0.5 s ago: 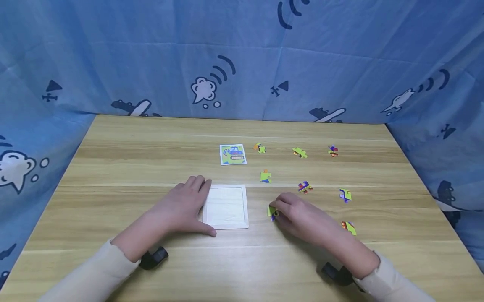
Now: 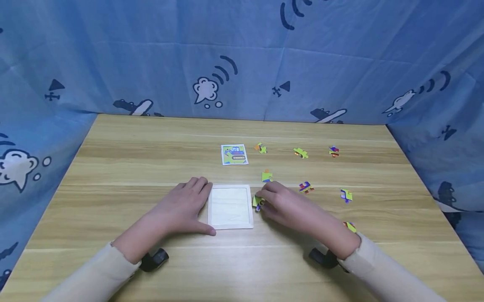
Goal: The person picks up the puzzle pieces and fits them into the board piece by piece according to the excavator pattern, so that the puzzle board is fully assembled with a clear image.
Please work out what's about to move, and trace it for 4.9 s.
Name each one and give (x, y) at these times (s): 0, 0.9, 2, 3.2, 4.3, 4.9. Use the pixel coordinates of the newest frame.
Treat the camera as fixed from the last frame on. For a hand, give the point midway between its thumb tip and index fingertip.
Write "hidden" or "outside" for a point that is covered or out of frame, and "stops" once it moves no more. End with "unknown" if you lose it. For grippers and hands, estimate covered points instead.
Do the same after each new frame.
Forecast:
green puzzle piece with excavator arm joint: (258, 202) (223, 194) stops
right hand: (268, 202) (233, 196) (229, 197) (268, 206) (319, 226) (316, 228)

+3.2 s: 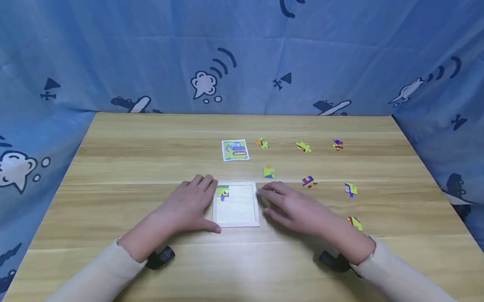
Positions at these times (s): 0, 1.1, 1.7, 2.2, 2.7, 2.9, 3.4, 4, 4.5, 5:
green and blue puzzle piece with cab front: hidden (314, 220) (312, 222) (292, 209) (253, 194) (244, 194) (236, 191) stops
right hand: (270, 203) (322, 222) (320, 224) (300, 211) (263, 196) (254, 195) (243, 193) stops

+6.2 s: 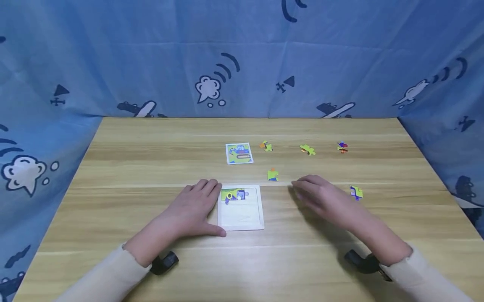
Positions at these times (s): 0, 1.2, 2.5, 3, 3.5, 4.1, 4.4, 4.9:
green corner puzzle piece with cab window: (356, 193) (355, 193) (253, 194) stops
right hand: (303, 192) (362, 194) (263, 195) (259, 196) (259, 197) (259, 197) (260, 196) (274, 155)

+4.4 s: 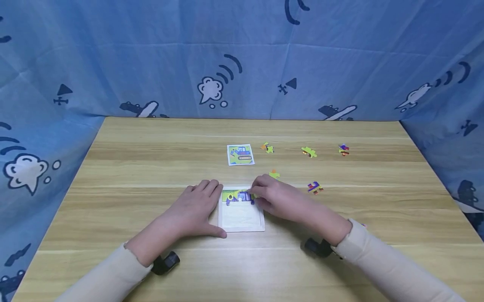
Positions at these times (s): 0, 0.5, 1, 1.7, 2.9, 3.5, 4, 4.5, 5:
green and orange puzzle piece with bucket: (268, 148) (268, 148) (268, 148) (268, 148) (231, 206) stops
right hand: (261, 198) (276, 157) (278, 150) (278, 150) (241, 204) (239, 210) stops

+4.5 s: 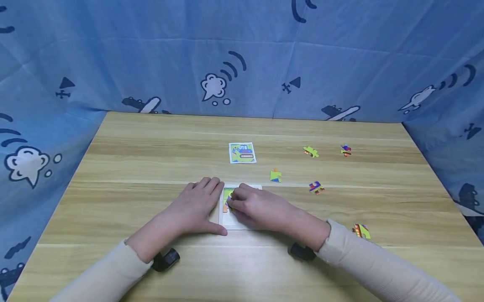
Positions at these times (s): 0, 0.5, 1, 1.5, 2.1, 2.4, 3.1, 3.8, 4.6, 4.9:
blue, red and green center puzzle piece: (346, 150) (346, 150) (346, 150) (346, 150) (346, 150) (346, 150) (346, 150) (346, 151) (342, 154) (327, 156)
right hand: (239, 208) (239, 208) (240, 208) (239, 208) (239, 210) (247, 207) (337, 163) (355, 152) (352, 156) (336, 158)

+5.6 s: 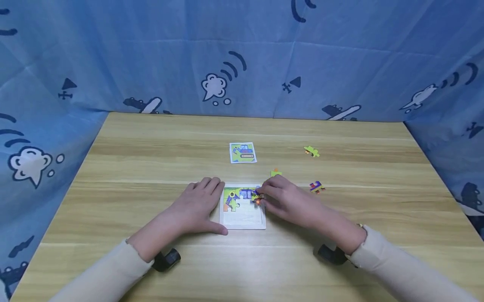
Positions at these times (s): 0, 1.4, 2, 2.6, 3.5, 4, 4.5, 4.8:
blue, red and green center puzzle piece: (258, 199) (244, 206) stops
blue and red puzzle piece with excavator body: (318, 186) (318, 186) (318, 186) (318, 186) (320, 187) (322, 187) (321, 186) (295, 188)
right hand: (268, 198) (251, 207) (250, 208) (255, 208) (329, 190) (331, 189) (329, 189) (306, 192)

